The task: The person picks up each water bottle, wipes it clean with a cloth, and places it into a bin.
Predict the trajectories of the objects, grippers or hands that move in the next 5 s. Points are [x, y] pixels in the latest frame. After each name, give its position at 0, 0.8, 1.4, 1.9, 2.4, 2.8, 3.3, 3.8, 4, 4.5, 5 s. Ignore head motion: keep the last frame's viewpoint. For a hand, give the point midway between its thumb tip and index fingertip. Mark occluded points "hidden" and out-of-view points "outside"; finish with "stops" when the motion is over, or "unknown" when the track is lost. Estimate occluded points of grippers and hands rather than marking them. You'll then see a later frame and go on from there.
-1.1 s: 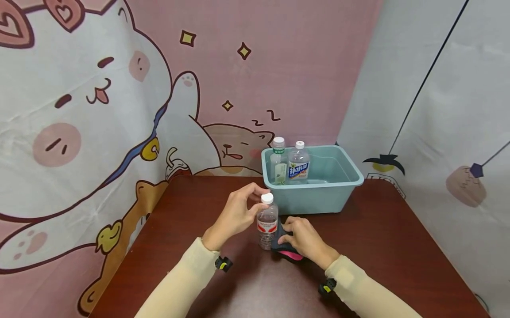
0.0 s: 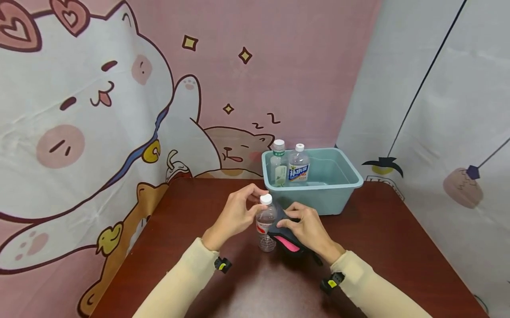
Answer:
dark gray and pink cloth: [286, 231] [283, 221] [290, 217] [294, 214] [291, 212] [286, 221] [290, 241] [289, 251] [289, 250] [285, 234] [280, 223]
right hand: [282, 222] [278, 208] [290, 205] [295, 203] [291, 198] [286, 207] [287, 227] [287, 240] [286, 237] [286, 217] [281, 203]

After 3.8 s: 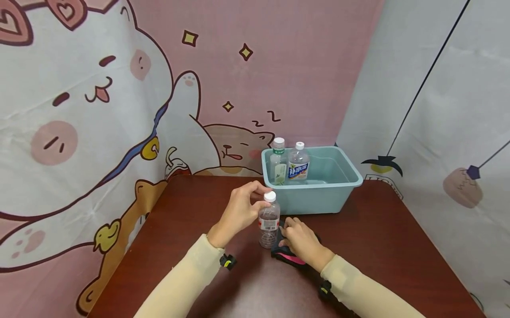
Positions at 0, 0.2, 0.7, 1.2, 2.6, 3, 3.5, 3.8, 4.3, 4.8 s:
dark gray and pink cloth: [288, 249] [288, 248] [285, 233] [279, 222] [290, 250] [291, 247] [285, 230] [283, 222] stops
right hand: [286, 239] [285, 236] [285, 216] [281, 201] [287, 238] [286, 232] [287, 215] [284, 206] stops

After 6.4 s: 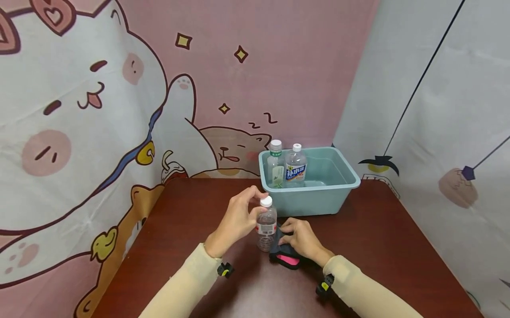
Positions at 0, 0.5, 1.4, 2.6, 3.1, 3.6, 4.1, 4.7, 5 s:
clear water bottle with red and white label: [266, 224] [266, 225] [265, 226] [267, 195] [288, 158] [316, 155] [322, 153] [319, 160] [319, 163]
dark gray and pink cloth: [286, 250] [284, 241] [277, 226] [300, 234] [304, 239] [305, 243] [307, 243] stops
left hand: [272, 206] [272, 206] [271, 207] [264, 167] [282, 132] [317, 128] [330, 131] [334, 143] [331, 150]
right hand: [282, 236] [282, 225] [277, 207] [303, 218] [307, 222] [308, 226] [310, 228] [312, 229] [314, 228]

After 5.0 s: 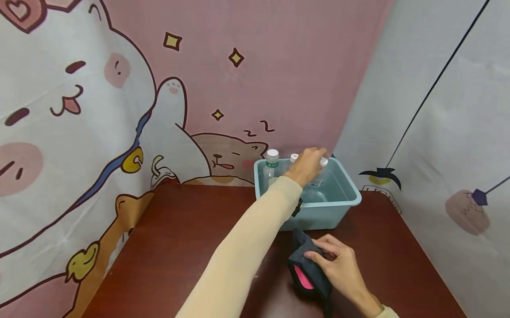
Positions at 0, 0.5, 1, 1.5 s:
dark gray and pink cloth: [308, 266] [309, 268] [308, 267] [318, 252]
left hand: [332, 162] [329, 161] [321, 161] [294, 169]
right hand: [311, 249] [312, 250] [312, 248] [322, 238]

